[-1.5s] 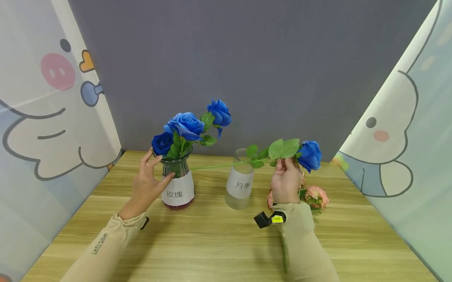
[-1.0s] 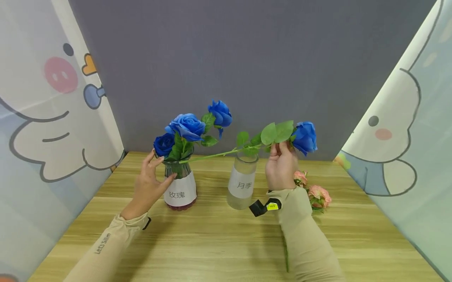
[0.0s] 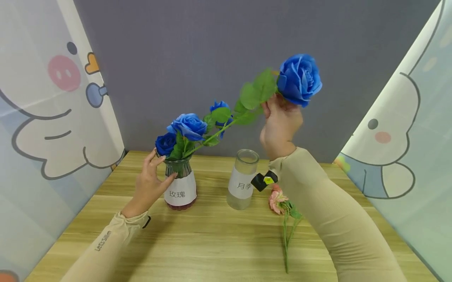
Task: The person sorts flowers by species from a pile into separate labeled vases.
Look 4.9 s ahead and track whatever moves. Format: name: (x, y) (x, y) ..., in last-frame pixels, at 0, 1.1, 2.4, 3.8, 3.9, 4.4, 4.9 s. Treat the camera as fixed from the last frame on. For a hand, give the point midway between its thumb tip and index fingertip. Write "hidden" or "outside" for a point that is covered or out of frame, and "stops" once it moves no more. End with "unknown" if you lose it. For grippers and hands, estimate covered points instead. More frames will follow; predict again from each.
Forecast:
blue rose with leafy stem: (267, 92) (224, 97) (198, 127) (188, 139) (187, 140) (178, 149) (187, 146)
right hand: (274, 89) (226, 97) (197, 134) (186, 147) (187, 149) (189, 152) (192, 158)

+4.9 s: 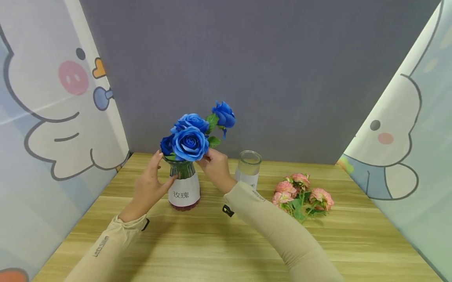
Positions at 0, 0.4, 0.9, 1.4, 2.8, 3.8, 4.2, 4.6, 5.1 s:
pink rose sprig with clustered blooms: (287, 205) (287, 205) (287, 205) (287, 205) (287, 205) (284, 200) (283, 198) (284, 192) (300, 188)
left hand: (165, 165) (174, 184) (215, 188) (230, 174) (246, 172) stops
right hand: (194, 158) (210, 177) (245, 195) (286, 198) (294, 228) (285, 229) (286, 227) (285, 220) (295, 207)

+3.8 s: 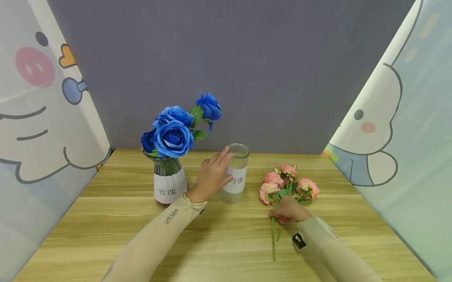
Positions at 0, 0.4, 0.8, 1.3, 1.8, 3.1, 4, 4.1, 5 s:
pink rose sprig with clustered blooms: (273, 199) (273, 196) (273, 191) (290, 186) (311, 185) (330, 160) (332, 133) (332, 131) (317, 118)
right hand: (274, 221) (275, 219) (274, 211) (284, 198) (293, 192) (310, 160) (310, 132) (309, 130) (291, 122)

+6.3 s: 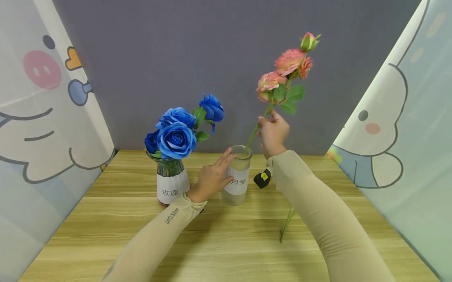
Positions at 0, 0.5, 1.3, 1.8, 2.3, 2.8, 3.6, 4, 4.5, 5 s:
pink rose sprig with clustered blooms: (279, 89) (270, 93) (250, 103) (248, 118) (241, 121) (238, 134) stops
right hand: (264, 110) (257, 113) (245, 124) (240, 142) (238, 147) (259, 156) (287, 180) (301, 190) (300, 211) (292, 216)

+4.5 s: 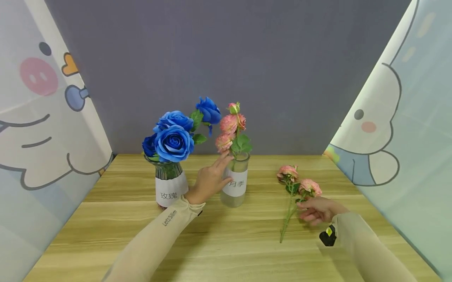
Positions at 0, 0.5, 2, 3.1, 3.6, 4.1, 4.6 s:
pink rose sprig with forked stem: (294, 193) (294, 193) (295, 183) (325, 175) (337, 171) (341, 143) (340, 129)
right hand: (299, 211) (291, 216) (285, 200) (303, 179) (315, 167) (320, 140) (311, 132)

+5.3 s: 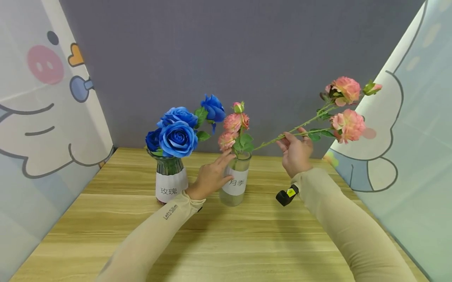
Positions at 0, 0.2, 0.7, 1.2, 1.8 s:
pink rose sprig with forked stem: (327, 117) (317, 116) (298, 108) (278, 100) (257, 107)
right hand: (295, 129) (289, 127) (272, 123) (261, 127) (249, 140)

